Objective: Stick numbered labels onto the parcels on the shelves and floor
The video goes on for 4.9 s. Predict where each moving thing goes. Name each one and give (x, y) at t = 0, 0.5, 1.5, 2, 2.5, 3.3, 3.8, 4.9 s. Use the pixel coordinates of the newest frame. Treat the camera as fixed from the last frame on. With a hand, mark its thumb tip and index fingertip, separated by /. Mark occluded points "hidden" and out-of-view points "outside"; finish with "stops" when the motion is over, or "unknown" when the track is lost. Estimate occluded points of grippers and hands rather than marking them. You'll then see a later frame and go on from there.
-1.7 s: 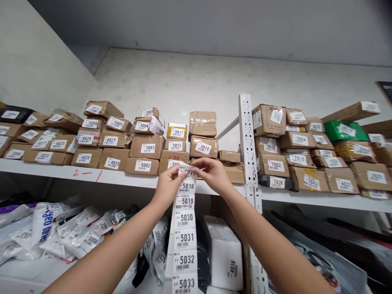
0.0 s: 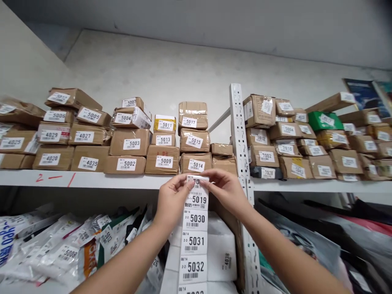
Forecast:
long strip of numbered labels: (195, 235) (238, 234) (221, 230) (216, 181) (203, 208) (206, 220) (207, 222) (196, 221)
small flat cardboard box: (222, 149) (222, 149) (222, 149) (228, 149) (233, 152) (232, 157) (233, 158) (220, 148)
white label 5018: (197, 181) (219, 180) (223, 169) stops
white label 5019: (197, 200) (224, 195) (220, 180) (235, 151) (235, 154) (230, 177) (234, 169) (220, 148)
left hand: (196, 180)/(195, 178) (224, 191)/(218, 194) (221, 172)/(218, 181) (216, 157)/(217, 153) (219, 156)/(220, 147) (218, 168)/(227, 161) (223, 169)/(228, 160) (217, 154)/(217, 142)
right hand: (200, 182)/(199, 177) (222, 174)/(223, 177) (222, 177)/(224, 177) (243, 147)/(241, 147) (245, 149)/(239, 149) (240, 179)/(238, 179) (234, 172)/(244, 160) (226, 143)/(226, 145)

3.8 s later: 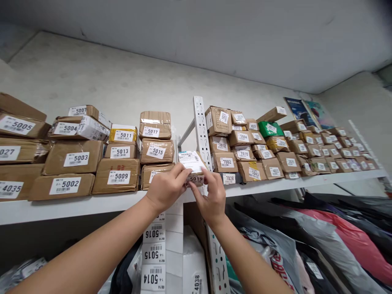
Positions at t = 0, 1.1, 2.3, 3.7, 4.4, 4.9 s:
long strip of numbered labels: (163, 245) (157, 244) outside outside outside outside
small flat cardboard box: (193, 167) (186, 158) stops
white label 5019: (196, 179) (186, 158) stops
left hand: (185, 179)/(189, 170) (182, 163)/(182, 152) outside (132, 270)/(137, 273) (130, 275)/(132, 269) (125, 277)/(123, 285)
right hand: (194, 182)/(200, 169) (190, 153)/(191, 154) outside outside outside (117, 287)/(117, 293)

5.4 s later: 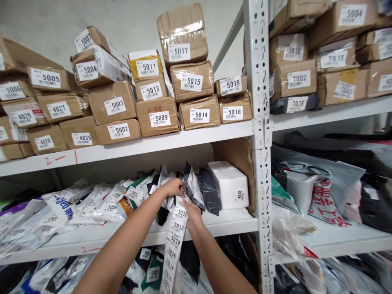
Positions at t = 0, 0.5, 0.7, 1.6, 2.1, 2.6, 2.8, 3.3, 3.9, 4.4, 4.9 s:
long strip of numbered labels: (177, 242) (182, 246) (182, 246) (177, 245) (184, 247) (188, 243) (181, 237) (182, 226) (189, 232) (191, 242) (186, 246)
left hand: (181, 195)/(182, 194) (184, 190)/(186, 184) (184, 192)/(185, 193) (183, 192)/(181, 192) (184, 193)/(185, 192) (184, 193)/(186, 194) (185, 200)/(186, 199) (186, 197)/(190, 192) (185, 196)/(188, 196) (190, 191)/(188, 194) (186, 192)/(184, 194)

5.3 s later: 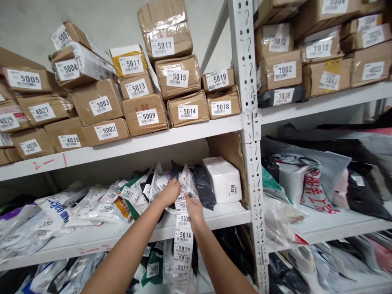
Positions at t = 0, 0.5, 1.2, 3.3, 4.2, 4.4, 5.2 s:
long strip of numbered labels: (183, 241) (197, 255) (174, 246) (176, 241) (190, 241) (185, 236) (200, 247)
left hand: (180, 188)/(180, 190) (182, 186)/(184, 175) (178, 183)/(184, 187) (183, 184)/(181, 186) (187, 185)/(191, 192) (190, 190)/(189, 190) (191, 191)/(191, 187)
right hand: (183, 193)/(187, 204) (197, 201)/(196, 199) (181, 190)/(178, 194) (181, 197)/(180, 199) (190, 195)/(189, 198) (189, 191)/(189, 199) (196, 208)/(203, 221)

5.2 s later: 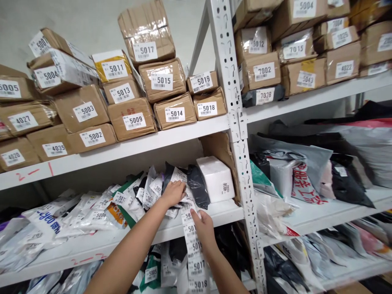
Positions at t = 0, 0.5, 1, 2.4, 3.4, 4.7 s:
long strip of numbered labels: (194, 247) (203, 243) (191, 228) (195, 224) outside outside
left hand: (185, 192)/(185, 187) (191, 189)/(198, 183) (196, 187)/(196, 188) (193, 184)/(190, 187) (238, 293)/(230, 261) (184, 252)/(184, 256)
right hand: (190, 208)/(197, 221) (201, 201)/(199, 201) (195, 189)/(195, 199) (197, 192)/(195, 203) outside (187, 247)/(186, 248)

